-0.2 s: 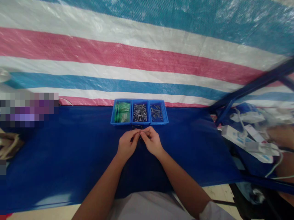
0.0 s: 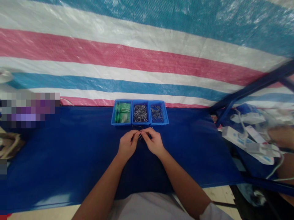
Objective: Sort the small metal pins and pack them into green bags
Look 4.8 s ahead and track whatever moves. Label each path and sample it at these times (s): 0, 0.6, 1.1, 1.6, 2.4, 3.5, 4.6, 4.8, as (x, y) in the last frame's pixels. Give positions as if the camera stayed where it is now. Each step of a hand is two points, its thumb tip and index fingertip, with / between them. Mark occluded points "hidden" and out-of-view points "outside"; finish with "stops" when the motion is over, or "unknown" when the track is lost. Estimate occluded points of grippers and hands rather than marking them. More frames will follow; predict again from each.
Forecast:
small metal pin: (140, 131) (134, 132) (133, 131) (133, 131) (141, 133) (137, 131) (133, 129) (131, 129)
left hand: (137, 134)/(139, 133) (133, 132)/(134, 139) (132, 131)/(133, 138) (132, 131)/(133, 138) (139, 135)/(140, 133) (137, 132)/(137, 131) (132, 130)/(132, 129) (131, 129)/(131, 129)
right hand: (142, 132)/(140, 134) (145, 128)/(145, 137) (146, 130)/(143, 128) (149, 142)/(151, 140) (144, 136)/(143, 136) (135, 150)/(136, 147) (133, 151)/(131, 149) (132, 151)/(131, 150)

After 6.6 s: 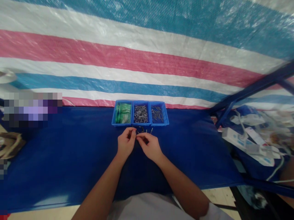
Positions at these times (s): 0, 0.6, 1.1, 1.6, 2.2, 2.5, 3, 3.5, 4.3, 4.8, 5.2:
left hand: (135, 131)/(135, 130) (137, 132)/(138, 133) (137, 132)/(137, 133) (138, 133)/(139, 136) (139, 134)/(139, 132) (138, 134)/(139, 135) (138, 133)/(139, 134) (139, 134)/(139, 132) (138, 133)/(138, 135) (137, 134)/(137, 139) (141, 137)/(141, 135)
right hand: (138, 138)/(136, 137) (143, 132)/(142, 130) (143, 132)/(142, 130) (143, 132)/(142, 131) (143, 133)/(142, 132) (143, 133)/(141, 132) (142, 133)/(140, 132) (142, 133)/(141, 132) (141, 135)/(139, 133) (141, 136)/(137, 135) (143, 134)/(139, 131)

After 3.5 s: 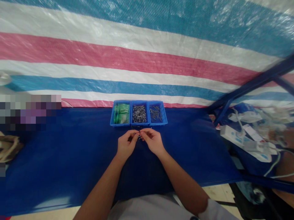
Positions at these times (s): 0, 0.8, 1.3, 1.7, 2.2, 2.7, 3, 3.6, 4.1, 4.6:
small metal pin: (139, 131) (138, 132) (137, 133) (139, 132) (140, 132) (139, 133) (139, 133) (138, 133) (137, 133) (132, 131)
left hand: (138, 134)/(138, 132) (137, 133)/(137, 135) (136, 134)/(136, 139) (140, 136)/(139, 134) (138, 134)/(139, 132) (137, 134)/(138, 136) (135, 134)/(136, 136) (136, 133)/(136, 134) (134, 133)/(135, 138) (131, 131)/(132, 139)
right hand: (140, 132)/(139, 132) (140, 134)/(137, 133) (140, 136)/(136, 135) (141, 133)/(137, 131) (141, 132)/(141, 132) (141, 132)/(140, 137) (143, 130)/(142, 138) (142, 133)/(141, 134) (141, 133)/(140, 133) (144, 129)/(145, 121)

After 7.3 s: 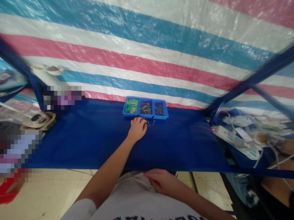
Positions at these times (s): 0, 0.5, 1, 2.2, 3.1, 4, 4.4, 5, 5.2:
left hand: (146, 125)/(147, 123) (146, 125)/(147, 123) (146, 124)/(147, 123) (135, 121)/(138, 120) (147, 127)/(147, 121) (147, 126)/(148, 125) (147, 125)/(148, 125) (146, 123)/(147, 122) (146, 123)/(147, 123)
right hand: (151, 181)/(141, 178) (128, 189)/(130, 190) (118, 190)/(119, 191) (146, 185)/(139, 178) (167, 156)/(163, 158) (156, 123)/(152, 121) (157, 124)/(155, 124) (153, 122)/(150, 122) (152, 121)/(150, 120)

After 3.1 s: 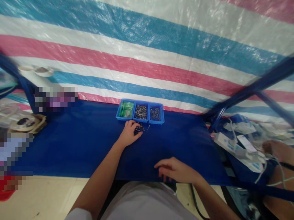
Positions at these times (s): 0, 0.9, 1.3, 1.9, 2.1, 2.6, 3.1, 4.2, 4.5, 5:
small metal pin: (148, 127) (148, 127) (147, 130) (144, 129) stops
right hand: (160, 167)/(155, 169) (151, 128)/(148, 127) (152, 130)/(150, 130) (147, 129)/(144, 128) (146, 127)/(144, 126) (145, 128)/(143, 128) stops

